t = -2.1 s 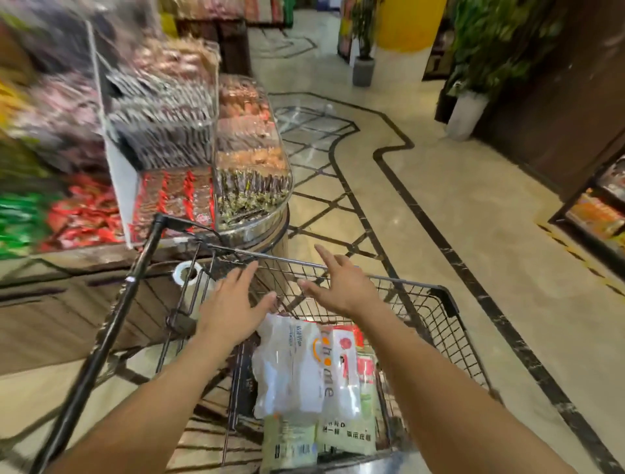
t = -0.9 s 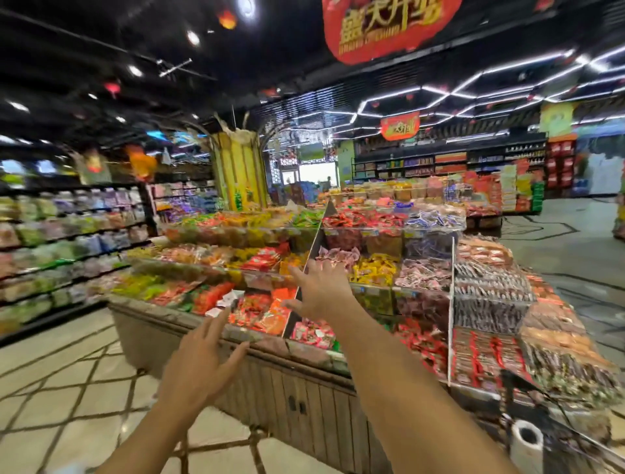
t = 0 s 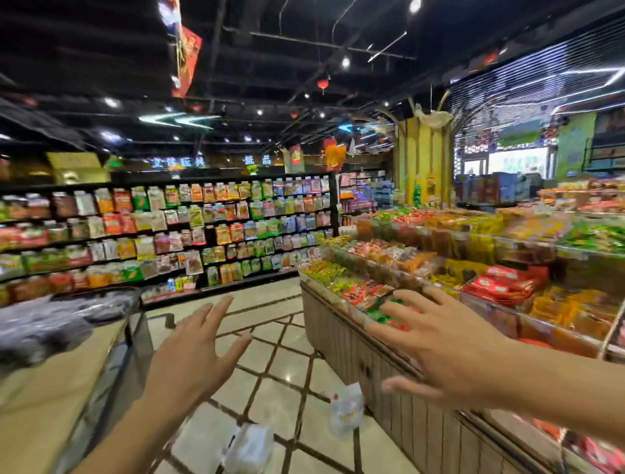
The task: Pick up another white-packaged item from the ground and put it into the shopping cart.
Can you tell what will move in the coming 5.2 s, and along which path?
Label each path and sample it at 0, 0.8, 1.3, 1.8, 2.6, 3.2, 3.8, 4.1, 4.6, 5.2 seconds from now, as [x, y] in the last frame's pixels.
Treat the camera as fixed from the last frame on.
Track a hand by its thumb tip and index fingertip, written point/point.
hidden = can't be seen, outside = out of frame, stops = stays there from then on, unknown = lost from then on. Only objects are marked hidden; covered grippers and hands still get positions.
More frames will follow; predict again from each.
white tohome bag of plastic bowls: [248, 450] [248, 450] [248, 450] [248, 450] [248, 450] [243, 446] [242, 380] [252, 312] [286, 242] [357, 272]
left hand: [253, 330]/[230, 284] [228, 273]/[225, 257] [244, 264]/[238, 252] [234, 276]/[227, 269] [226, 369]/[220, 368] [240, 445]/[231, 468] [236, 378]/[228, 390] [249, 310]/[242, 317] [285, 236]/[286, 238] [359, 257]/[372, 257]
right hand: [380, 378]/[378, 325] [237, 277]/[248, 262] [249, 255]/[257, 245] [238, 271]/[245, 263] [241, 369]/[248, 361] [246, 434]/[252, 424] [248, 372]/[257, 367] [259, 306]/[268, 302] [296, 239]/[311, 234] [359, 265]/[398, 275]

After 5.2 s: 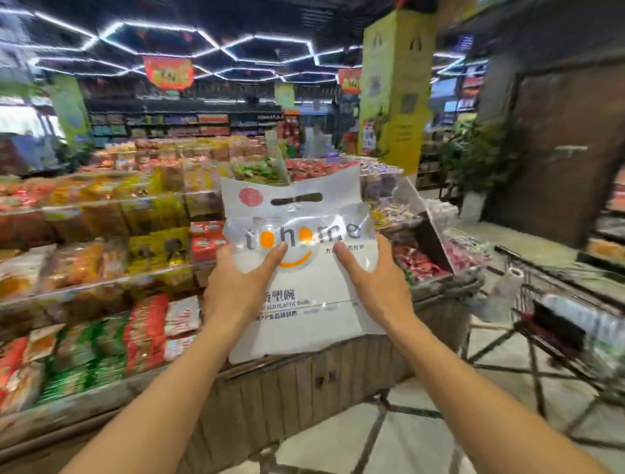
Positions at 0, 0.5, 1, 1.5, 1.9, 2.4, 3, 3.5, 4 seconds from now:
white tohome bag of plastic bowls: [301, 266] [549, 273] outside outside outside outside [603, 287] [612, 279] outside
left hand: [281, 241]/[243, 240] [537, 246]/[495, 252] outside outside outside [622, 252]/[593, 261] [591, 283]/[566, 292] [600, 277]/[571, 282] [595, 247]/[564, 241]
right hand: [339, 242]/[362, 231] [599, 258]/[613, 263] outside outside outside outside [605, 282]/[604, 291] [603, 280]/[597, 282] [597, 252]/[572, 244]

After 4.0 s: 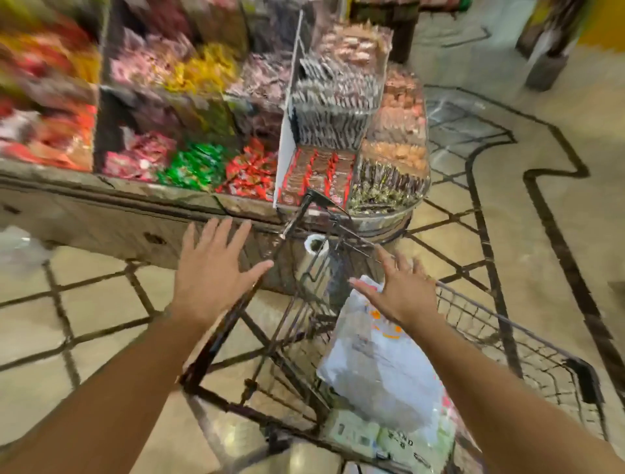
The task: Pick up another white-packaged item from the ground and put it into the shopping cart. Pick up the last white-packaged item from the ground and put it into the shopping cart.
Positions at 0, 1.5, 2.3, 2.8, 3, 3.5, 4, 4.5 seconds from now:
white tohome bag of plastic bowls: [19, 250] [19, 250] [19, 250] [19, 250] [19, 250] [19, 250] [16, 250] outside
left hand: [274, 255]/[247, 214] outside outside outside outside outside [9, 266]/outside outside
right hand: [349, 278]/[377, 245] outside outside outside outside outside/[8, 228] [14, 249]/[32, 237] outside

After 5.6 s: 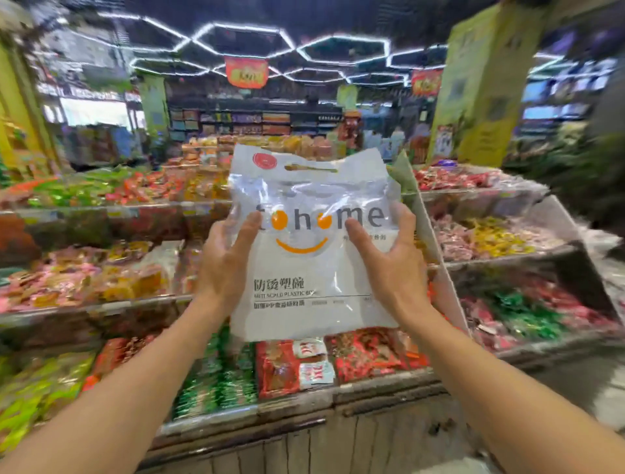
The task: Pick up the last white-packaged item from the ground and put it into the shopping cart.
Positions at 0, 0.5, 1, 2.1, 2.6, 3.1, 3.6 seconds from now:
white tohome bag of plastic bowls: [314, 246] outside outside outside outside outside outside
left hand: [252, 209]/[245, 222] outside outside outside outside outside outside
right hand: [352, 220]/[389, 199] outside outside outside outside outside outside

